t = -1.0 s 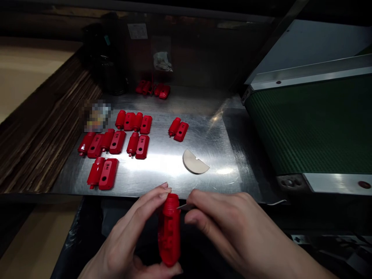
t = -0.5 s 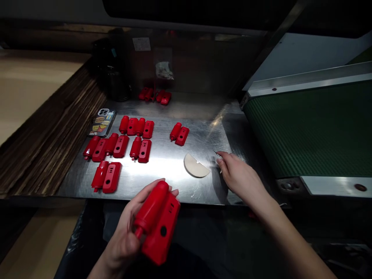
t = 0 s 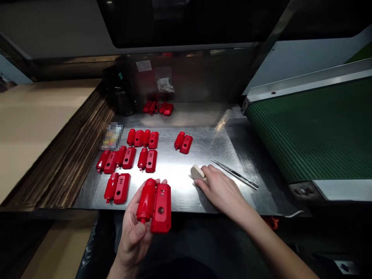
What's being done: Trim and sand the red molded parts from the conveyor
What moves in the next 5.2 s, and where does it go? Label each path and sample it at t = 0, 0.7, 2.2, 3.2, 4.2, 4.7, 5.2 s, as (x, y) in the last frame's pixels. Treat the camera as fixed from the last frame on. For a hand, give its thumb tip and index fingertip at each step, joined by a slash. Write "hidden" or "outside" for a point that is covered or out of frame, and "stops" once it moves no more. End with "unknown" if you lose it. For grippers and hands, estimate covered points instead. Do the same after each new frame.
red molded plastic part: (155, 205) (147, 196) (140, 200) (139, 186) stops
red molded plastic part: (184, 143) (184, 143) (184, 143) (184, 143) (172, 220) (177, 232) (187, 256)
slim metal utility knife: (235, 174) (235, 174) (235, 174) (235, 174) (235, 174) (237, 168) (190, 224)
beige half-round sanding pad: (197, 173) (171, 199) hidden (205, 171) stops
left hand: (144, 217)/(148, 182) (154, 208)/(131, 183) (131, 207)/(128, 181) (150, 234)/(155, 231) (180, 250)/(166, 191) (183, 272)/(165, 199) outside/(178, 216)
right hand: (197, 179)/(200, 179) (171, 208)/(167, 210) unknown

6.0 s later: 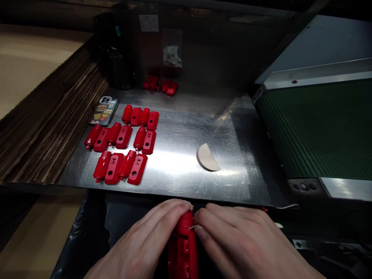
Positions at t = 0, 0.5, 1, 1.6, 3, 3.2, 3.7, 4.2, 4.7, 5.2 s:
red molded plastic part: (184, 246) (185, 247) (185, 253) (190, 254) (184, 217) (186, 217) (177, 208) (145, 187) (143, 181) (143, 181)
slim metal utility knife: (193, 227) (194, 230) (194, 235) (196, 234) (242, 172) stops
beige half-round sanding pad: (207, 158) (207, 158) (207, 158) (207, 158) (207, 158) (207, 158) (206, 157) (201, 176) (170, 189) (170, 183)
left hand: outside/(188, 207) (187, 274)/(188, 210) outside/(192, 215) (188, 274)/(194, 211) (178, 219)/(191, 192) (177, 221)/(192, 193) (187, 237)/(170, 178) (135, 197)/(141, 165) (154, 193)/(128, 163) (152, 195)/(123, 166)
right hand: (198, 223)/(198, 236) (201, 230)/(207, 251) (200, 235)/(209, 257) (202, 232)/(210, 255) (199, 205)/(195, 210) (208, 199)/(213, 208) (212, 164)/(211, 159) (193, 175)/(193, 177) (170, 193)/(167, 196) (167, 192)/(167, 194)

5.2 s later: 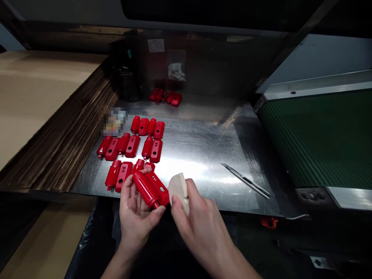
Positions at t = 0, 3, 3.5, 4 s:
red molded plastic part: (151, 189) (171, 126) stops
red molded plastic part: hidden outside outside (254, 155)
red molded plastic part: hidden outside outside (346, 212)
beige half-round sanding pad: (178, 191) (209, 174) stops
right hand: (177, 201)/(176, 202) outside unknown

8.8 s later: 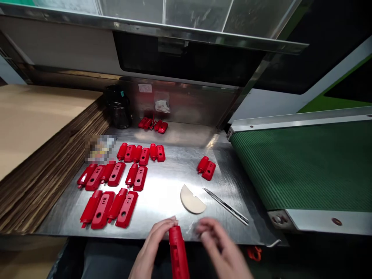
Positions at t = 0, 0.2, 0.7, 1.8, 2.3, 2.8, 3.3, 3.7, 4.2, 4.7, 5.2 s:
red molded plastic part: (178, 253) (178, 260) (170, 276) outside outside outside outside (168, 267) (171, 266) (174, 263) (168, 254)
slim metal utility knife: (227, 206) (221, 202) (192, 250) (180, 266) (180, 267) (179, 263) (182, 260) (193, 243) (186, 246) (223, 198) (228, 205)
left hand: (176, 257)/(176, 224) outside/(172, 230) outside/(169, 243) outside/(166, 249) outside/(166, 248) outside/(169, 245) outside/(173, 241) (156, 278)/(170, 230) outside/(175, 232) outside/(168, 224) (157, 267)/(167, 223)

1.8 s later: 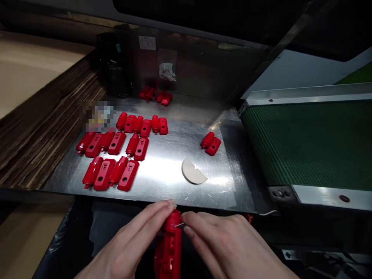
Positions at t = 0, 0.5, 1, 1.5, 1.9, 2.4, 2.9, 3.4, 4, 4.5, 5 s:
red molded plastic part: (169, 246) (169, 250) (170, 244) (172, 239) (169, 224) (171, 224) (174, 222) (168, 214) (169, 213) (171, 217) (173, 219)
slim metal utility knife: (181, 225) (181, 226) (181, 223) (184, 221) (196, 207) (188, 209) (226, 172) (231, 177) stops
left hand: (162, 266)/(167, 210) (159, 266)/(167, 209) (159, 260)/(171, 207) (161, 250)/(174, 204) (156, 232)/(171, 195) (160, 236)/(177, 196) (167, 247)/(170, 189) (158, 224)/(169, 188) (154, 221)/(172, 189) (157, 226)/(175, 193) (153, 229)/(180, 195)
right hand: (187, 229)/(182, 238) (186, 227)/(187, 241) (184, 224)/(188, 239) (187, 219)/(199, 242) (182, 210)/(183, 212) (187, 208)/(181, 214) (224, 173)/(223, 166) (192, 175)/(192, 170) (182, 209)/(172, 213) (203, 186)/(199, 188) (183, 205)/(185, 210)

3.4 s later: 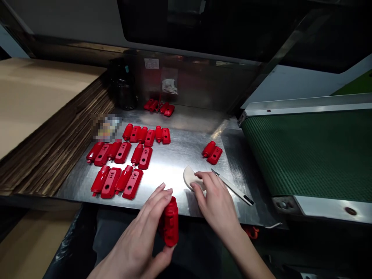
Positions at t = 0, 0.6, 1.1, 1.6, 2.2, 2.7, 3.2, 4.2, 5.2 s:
red molded plastic part: (170, 222) (169, 222) (172, 225) (173, 227) (175, 229) (145, 205) (138, 193) (137, 193) (165, 176)
beige half-round sanding pad: (191, 177) (192, 180) (192, 180) (192, 180) (192, 180) (194, 182) (166, 208) (165, 207) (186, 189)
left hand: (160, 233)/(170, 196) (156, 230)/(173, 197) (159, 234)/(176, 202) (156, 237)/(181, 204) (158, 238)/(178, 203) (136, 231)/(142, 178) (151, 207)/(121, 173) (151, 204)/(122, 176) (152, 200)/(138, 174)
right hand: (194, 184)/(193, 179) (183, 218)/(173, 220) (203, 195)/(199, 197) (183, 214)/(186, 218) (189, 206)/(190, 215) (190, 187)/(194, 193) (165, 208)/(162, 207) (164, 207)/(163, 210) (164, 167)/(167, 179)

